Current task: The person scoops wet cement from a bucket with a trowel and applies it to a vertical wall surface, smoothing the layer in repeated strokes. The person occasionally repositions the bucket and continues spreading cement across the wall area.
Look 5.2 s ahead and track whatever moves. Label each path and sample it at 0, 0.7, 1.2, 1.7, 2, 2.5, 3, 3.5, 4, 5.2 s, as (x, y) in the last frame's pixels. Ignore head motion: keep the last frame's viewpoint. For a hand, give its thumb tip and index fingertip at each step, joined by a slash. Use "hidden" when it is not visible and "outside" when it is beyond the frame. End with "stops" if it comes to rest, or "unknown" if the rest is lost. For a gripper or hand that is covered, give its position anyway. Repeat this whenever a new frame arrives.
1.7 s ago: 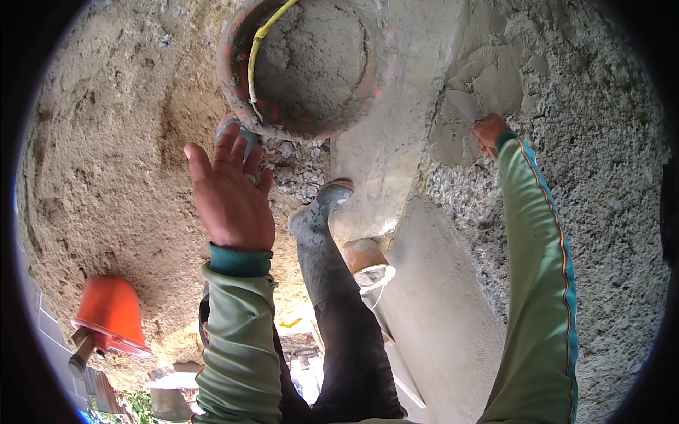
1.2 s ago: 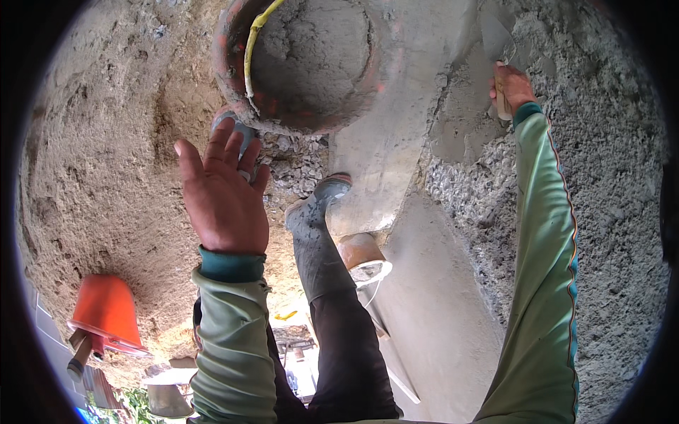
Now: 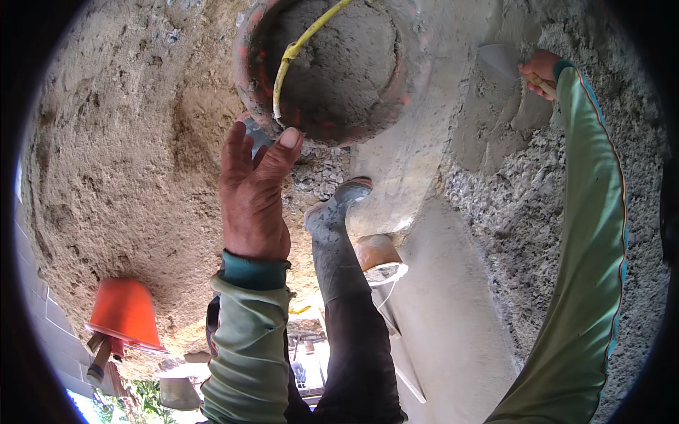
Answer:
pointed steel trowel with wooden handle: (509, 66) (410, 98) (436, 89) (430, 169) (414, 175) (553, 217) (363, 58) (339, 137) (327, 353) (530, 224)
cement-caked bucket with yellow handle: (327, 61) (327, 61) (327, 61) (327, 61) (327, 61) (327, 61) (329, 58) (334, 84) stops
left hand: (286, 134)/(251, 118) (278, 151)/(249, 138) (307, 170)/(271, 152) (313, 164)/(277, 148) (273, 157)/(254, 145) (281, 140)/(218, 129) (256, 53)/(244, 31) (230, 166)/(198, 131) (215, 343)/(199, 325) (368, 280)/(353, 253)
right hand: (518, 67)/(526, 78) (407, 121)/(402, 124) (429, 109)/(422, 109) (423, 189)/(426, 189) (419, 213)/(420, 204) (541, 248)/(539, 239) (355, 99)/(367, 100) (361, 183)/(370, 171) (367, 364)/(366, 354) (523, 244)/(520, 242)

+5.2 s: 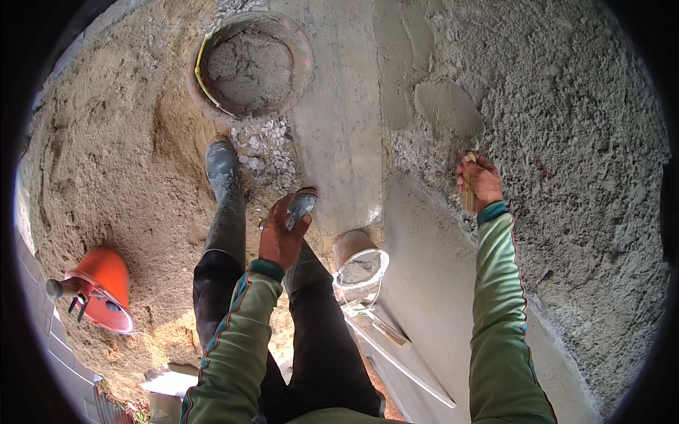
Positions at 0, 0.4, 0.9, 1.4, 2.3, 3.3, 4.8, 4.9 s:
pointed steel trowel with wooden handle: (463, 136) (445, 165) (465, 76) (294, 53) (282, 200) (401, 146) (411, 203) (408, 204)
left hand: (306, 219)/(290, 197) (301, 208)/(289, 195) (284, 189)/(276, 179) (238, 175)/(242, 171) (217, 187)/(226, 183) (251, 203)/(263, 198) (252, 210)/(267, 204) (254, 209)/(269, 203)
right hand: (466, 158)/(463, 158) (437, 193)/(436, 190) (468, 95)/(467, 100) (308, 77)/(319, 77) (311, 236)/(311, 229) (397, 165)/(393, 171) (401, 217)/(404, 220) (403, 220)/(406, 221)

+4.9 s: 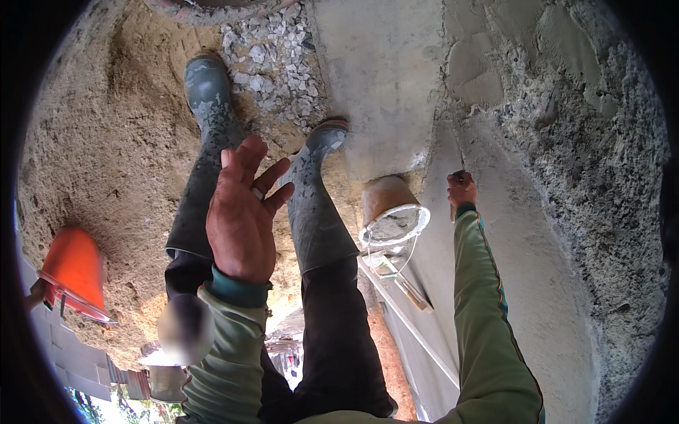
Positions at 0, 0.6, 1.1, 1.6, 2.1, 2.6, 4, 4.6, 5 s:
pointed steel trowel with wooden handle: (459, 151) (481, 97) (463, 131) (478, 147) (473, 85) (454, 137) (431, 114) (450, 125) (434, 127)
left hand: (221, 159)/(256, 143) (221, 151)/(258, 140) (219, 152)/(257, 141) (224, 147)/(262, 135) (237, 147)/(270, 137) (224, 153)/(260, 140) unknown
right hand: (452, 170)/(455, 172) (475, 127)/(466, 128) (461, 149)/(458, 154) (470, 166)/(467, 169) (466, 110)/(456, 112) (446, 153)/(442, 158) (422, 136)/(424, 138) (440, 147)/(443, 149) (428, 150)/(423, 153)

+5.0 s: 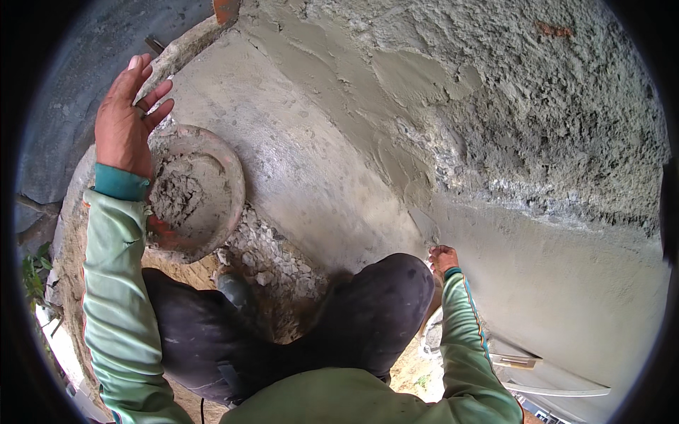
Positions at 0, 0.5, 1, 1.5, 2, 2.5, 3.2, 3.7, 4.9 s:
pointed steel trowel with wooden handle: (425, 227) (436, 208) (425, 181) (397, 180) (404, 176) (390, 185) (387, 204) (416, 199) (262, 152)
left hand: (138, 57)/(151, 60) (121, 68)/(139, 65) (112, 74)/(128, 71) (94, 90)/(110, 85) (94, 89)/(110, 85) (100, 87)/(116, 86) (114, 73)/(127, 73) (122, 63)/(138, 63) (131, 182)/(135, 176)
right hand: (434, 249)/(431, 254) (436, 236)/(440, 236) (421, 207)/(425, 208) (397, 204)/(403, 202) (394, 205)/(401, 198) (395, 209)/(403, 207) (393, 232)/(399, 229) (420, 220)/(425, 216) (304, 179)/(310, 165)

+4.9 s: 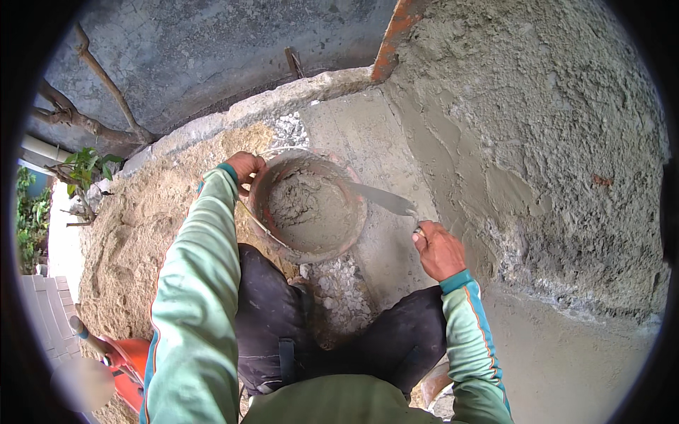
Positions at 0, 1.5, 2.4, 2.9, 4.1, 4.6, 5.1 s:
pointed steel trowel with wooden handle: (393, 205) (501, 270) (521, 250) (478, 281) (470, 226) (473, 159) (458, 205)
left hand: (264, 170)/(263, 166) (291, 143)/(277, 155) (290, 144)/(274, 152) (292, 144)/(277, 152) (299, 141)/(282, 149) stops
right hand: (417, 237)/(423, 229) (521, 289)/(516, 296) (520, 280)/(521, 281) (483, 303)/(492, 297) (471, 249)/(473, 249) (478, 185)/(473, 187) (462, 225)/(462, 230)

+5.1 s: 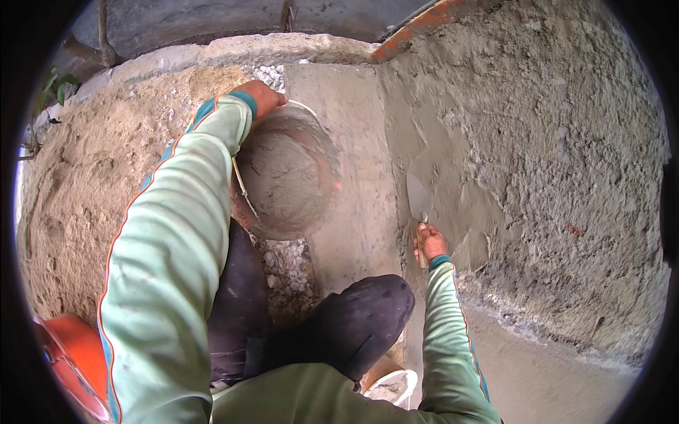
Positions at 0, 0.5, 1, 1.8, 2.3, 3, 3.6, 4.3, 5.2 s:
pointed steel trowel with wooden handle: (420, 207) (424, 189) (407, 227) (436, 217) (429, 218) (398, 226) (393, 229) (413, 213) (353, 183)
cement-caked bucket with yellow handle: (281, 172) (289, 173) (281, 173) (288, 172) (287, 172) (285, 170) (283, 171) (296, 169) (293, 182)
left hand: (286, 97)/(262, 101) (295, 100)/(277, 101) (282, 100)/(266, 100) (290, 99)/(268, 100) (290, 99)/(271, 99) (288, 99)/(271, 100) (285, 99)/(268, 99) (290, 97)/(266, 99) (300, 111)/(281, 116)
right hand: (420, 227)/(418, 231) (417, 214)/(420, 211) (408, 244)/(404, 246) (434, 238)/(439, 232) (425, 242)/(420, 241) (409, 256)/(412, 248) (396, 261)/(399, 254) (393, 241)/(399, 234) (378, 225)/(384, 216)

